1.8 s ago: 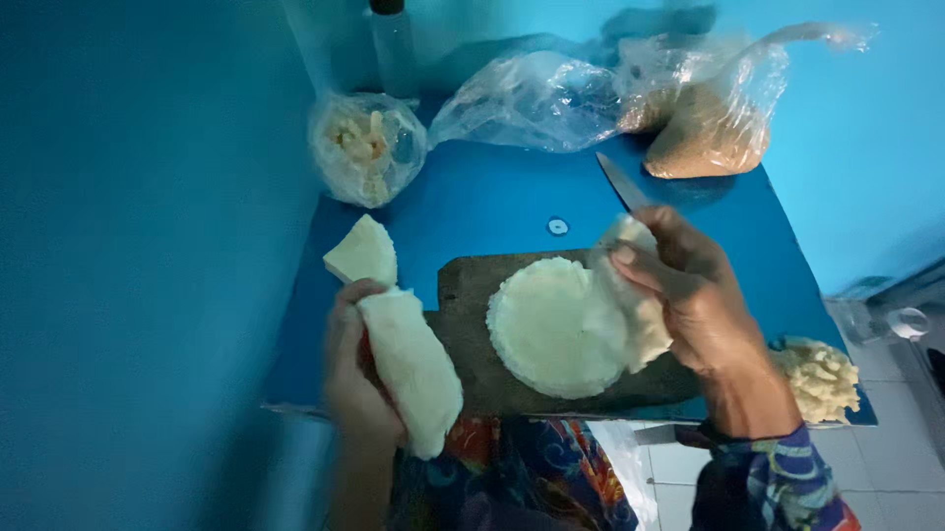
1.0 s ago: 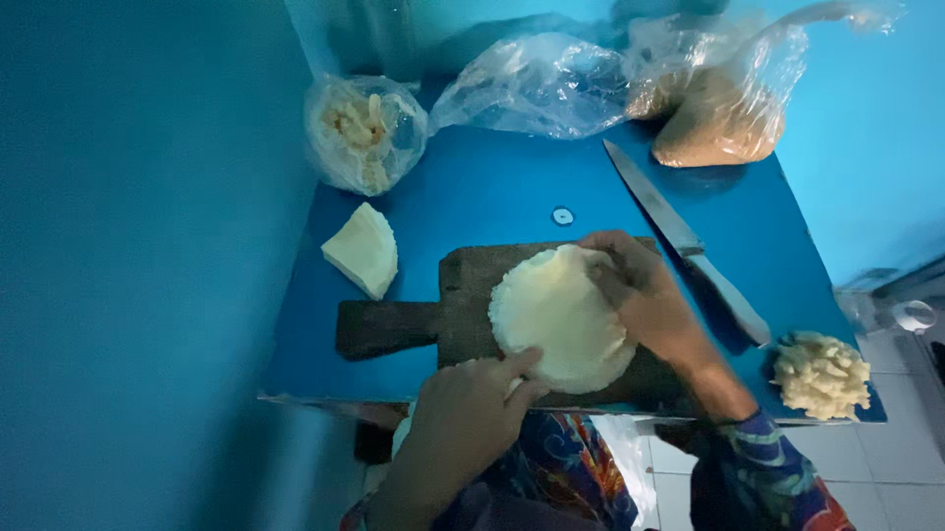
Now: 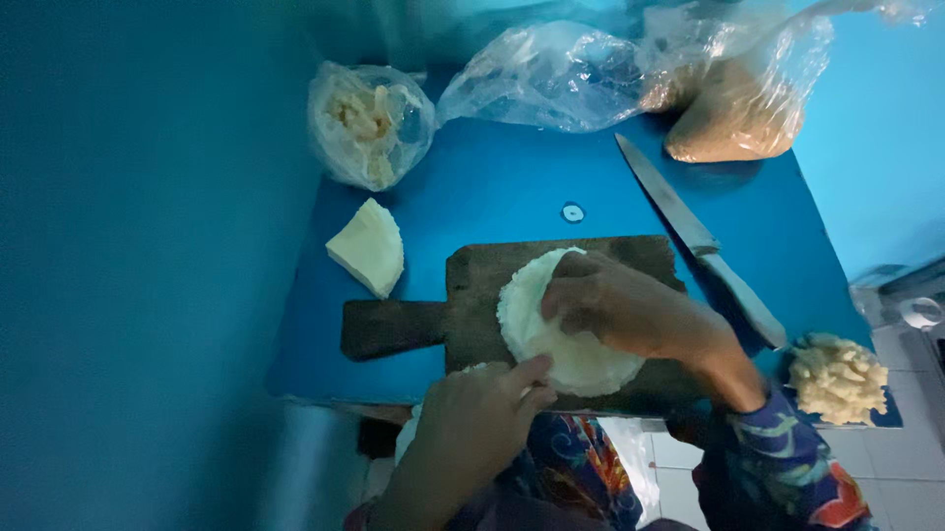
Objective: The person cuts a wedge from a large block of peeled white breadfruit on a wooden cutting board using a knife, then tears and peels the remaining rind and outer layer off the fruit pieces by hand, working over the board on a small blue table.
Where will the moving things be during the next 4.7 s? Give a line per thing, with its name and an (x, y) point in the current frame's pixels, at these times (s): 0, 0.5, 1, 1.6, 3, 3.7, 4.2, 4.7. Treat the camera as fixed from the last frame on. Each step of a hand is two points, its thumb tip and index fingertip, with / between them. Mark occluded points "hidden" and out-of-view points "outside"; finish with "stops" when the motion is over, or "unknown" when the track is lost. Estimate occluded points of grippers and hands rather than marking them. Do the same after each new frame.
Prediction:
bunch of thin white sheets: (412, 428) (507, 391) (526, 287) (534, 307) (542, 302) (503, 274) (429, 419) (502, 424)
thin round white sheet: (558, 319) (587, 301) stops
thin round white sheet: hidden hidden hidden hidden hidden (573, 310) (671, 318) (572, 299)
left hand: (549, 395)/(544, 367) (519, 373)/(521, 361) (501, 304)/(503, 262) (530, 318)/(511, 272) (530, 328)/(514, 281) (486, 307)/(472, 275) (407, 336)/(426, 312) (545, 357)/(539, 300)
right hand: (559, 319)/(544, 311) (570, 324)/(542, 275) (537, 363)/(542, 326) (579, 325)/(576, 310) (580, 321)/(581, 307) (626, 277)/(620, 265) (664, 263)/(644, 263) (609, 279)/(599, 282)

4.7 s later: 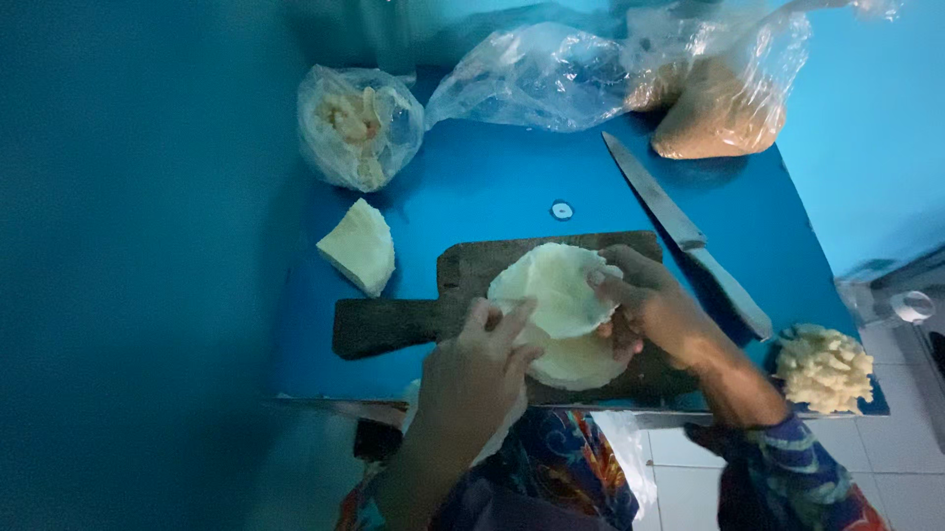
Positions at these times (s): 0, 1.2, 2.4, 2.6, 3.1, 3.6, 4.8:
bunch of thin white sheets: (495, 420) (448, 413) (555, 328) (513, 315) (496, 297) (443, 322) hidden
thin round white sheet: (558, 292) (562, 313) (552, 275) (552, 275) (552, 275) (552, 275) hidden
thin round white sheet: hidden hidden hidden (564, 340) (558, 298) (603, 269) (559, 312)
left hand: (537, 353)/(529, 297) (554, 399)/(565, 361) (536, 302)/(549, 294) (513, 320)/(509, 303) (483, 307)/(464, 293) (374, 333)/(374, 308) (540, 382)/(534, 363)
right hand: (599, 275)/(589, 279) (598, 271)/(605, 260) (584, 329)/(573, 316) (611, 322)/(598, 305) (590, 255)/(597, 233) (658, 225)/(659, 201) (593, 273)/(577, 250)

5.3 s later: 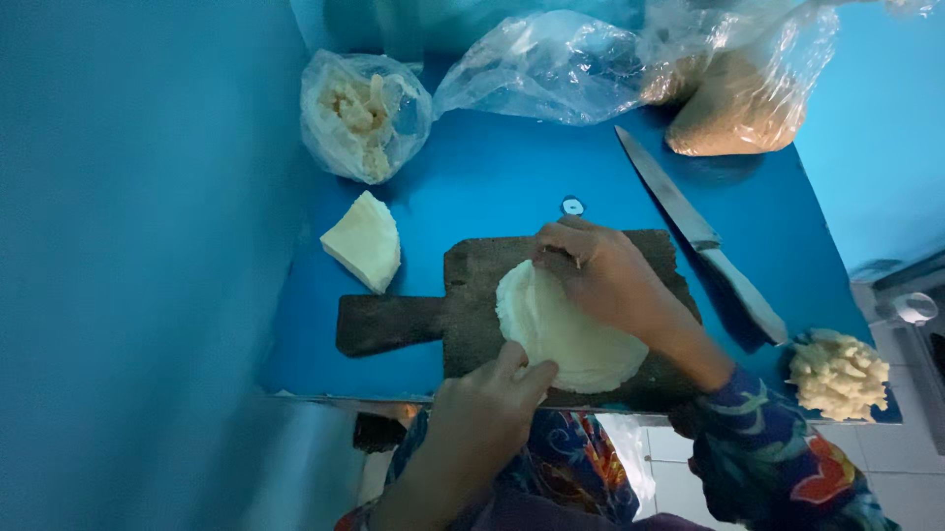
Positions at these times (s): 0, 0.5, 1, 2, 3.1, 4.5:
bunch of thin white sheets: hidden (533, 394) (538, 400) (563, 278) (574, 290) (569, 299)
thin round white sheet: (567, 324) (571, 311) (594, 295) (594, 295) (594, 295) hidden
left hand: (539, 390)/(543, 371) (534, 379)/(531, 361) (546, 366)/(547, 337) (520, 296)/(542, 255) (566, 313)/(536, 275) (524, 299)/(556, 315)
right hand: (543, 263)/(534, 257) (594, 366)/(587, 349) (575, 392)/(556, 328) (560, 338)/(564, 310) (590, 321)/(575, 317) (615, 289)/(612, 277)

